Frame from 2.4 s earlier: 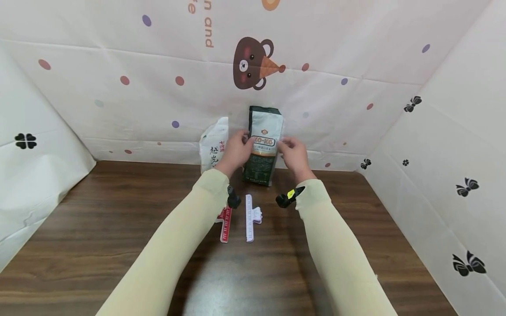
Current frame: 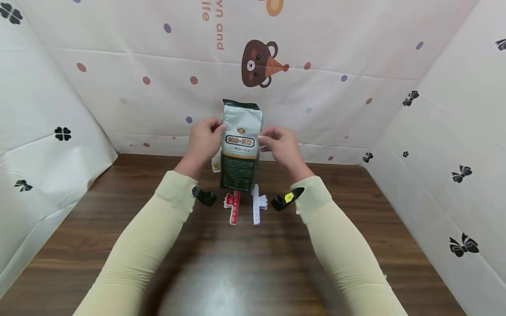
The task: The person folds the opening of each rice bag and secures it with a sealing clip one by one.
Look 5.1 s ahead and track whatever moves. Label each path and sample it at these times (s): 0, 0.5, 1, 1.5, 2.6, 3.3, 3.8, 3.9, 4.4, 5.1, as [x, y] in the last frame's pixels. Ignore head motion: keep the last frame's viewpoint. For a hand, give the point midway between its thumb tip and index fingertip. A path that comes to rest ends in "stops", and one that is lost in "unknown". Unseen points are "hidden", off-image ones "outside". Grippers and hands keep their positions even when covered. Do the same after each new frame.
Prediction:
green KO-KO rice bag: [240, 147] [222, 148] [205, 152] [196, 161] [196, 167] [196, 169] stops
left hand: [226, 124] [205, 125] [187, 131] [177, 140] [178, 152] [183, 123] [201, 135] [201, 137] [198, 139] [196, 134]
right hand: [259, 136] [240, 136] [223, 140] [214, 147] [204, 133] [203, 139] [204, 141] [204, 142] [204, 144] [209, 140]

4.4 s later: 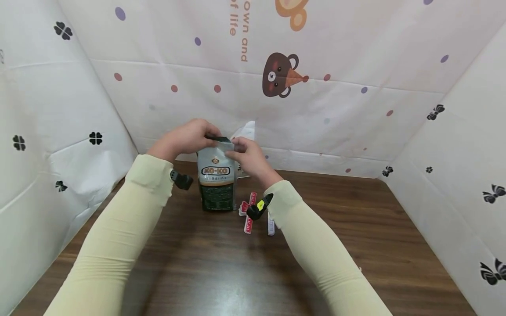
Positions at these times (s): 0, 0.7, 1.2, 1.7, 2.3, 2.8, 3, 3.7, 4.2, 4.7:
left hand: [220, 144] [218, 140] [214, 139] [215, 144] [215, 145] [214, 136] [214, 138] [212, 131] [216, 143] [215, 145]

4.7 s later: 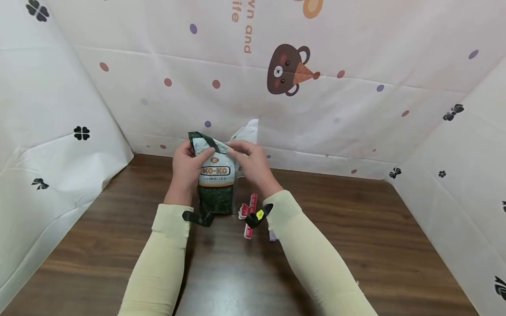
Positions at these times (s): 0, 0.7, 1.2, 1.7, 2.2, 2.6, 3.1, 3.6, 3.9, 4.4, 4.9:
pale purple sealing clip: [272, 234] [272, 234] [272, 234] [272, 234] [272, 234] [273, 216] [279, 218] [279, 216] [278, 215] [278, 202] [279, 189]
right hand: [228, 147] [257, 170] [263, 182] [278, 195] [281, 210] [283, 215] [284, 212] [281, 210] [281, 208] [282, 198] [283, 184]

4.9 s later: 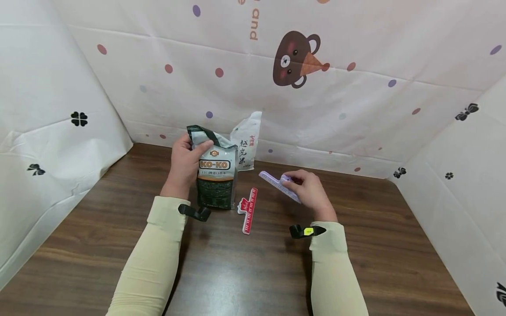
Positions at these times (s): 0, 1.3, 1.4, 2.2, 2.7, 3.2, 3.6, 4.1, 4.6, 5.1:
pale purple sealing clip: [281, 186] [278, 174] [276, 174] [267, 166] [260, 164] [255, 161] [251, 160] [249, 159] [245, 157] [241, 155]
right hand: [285, 180] [286, 169] [284, 169] [275, 159] [269, 156] [264, 153] [260, 152] [257, 150] [253, 149] [249, 147]

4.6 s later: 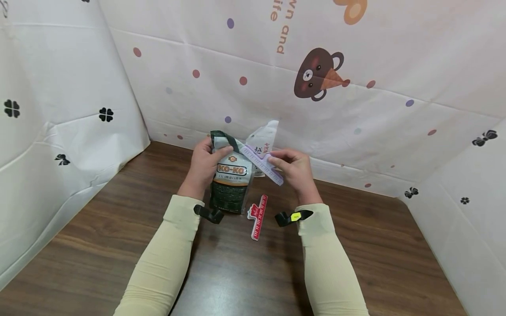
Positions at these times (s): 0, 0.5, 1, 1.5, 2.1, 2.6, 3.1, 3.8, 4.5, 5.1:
pale purple sealing clip: [263, 163] [260, 161] [256, 159] [255, 155] [253, 154] [250, 151] [246, 150] [243, 147] [240, 145] [239, 144]
right hand: [271, 156] [268, 153] [265, 151] [263, 147] [260, 146] [258, 143] [254, 140] [250, 138] [247, 135] [246, 135]

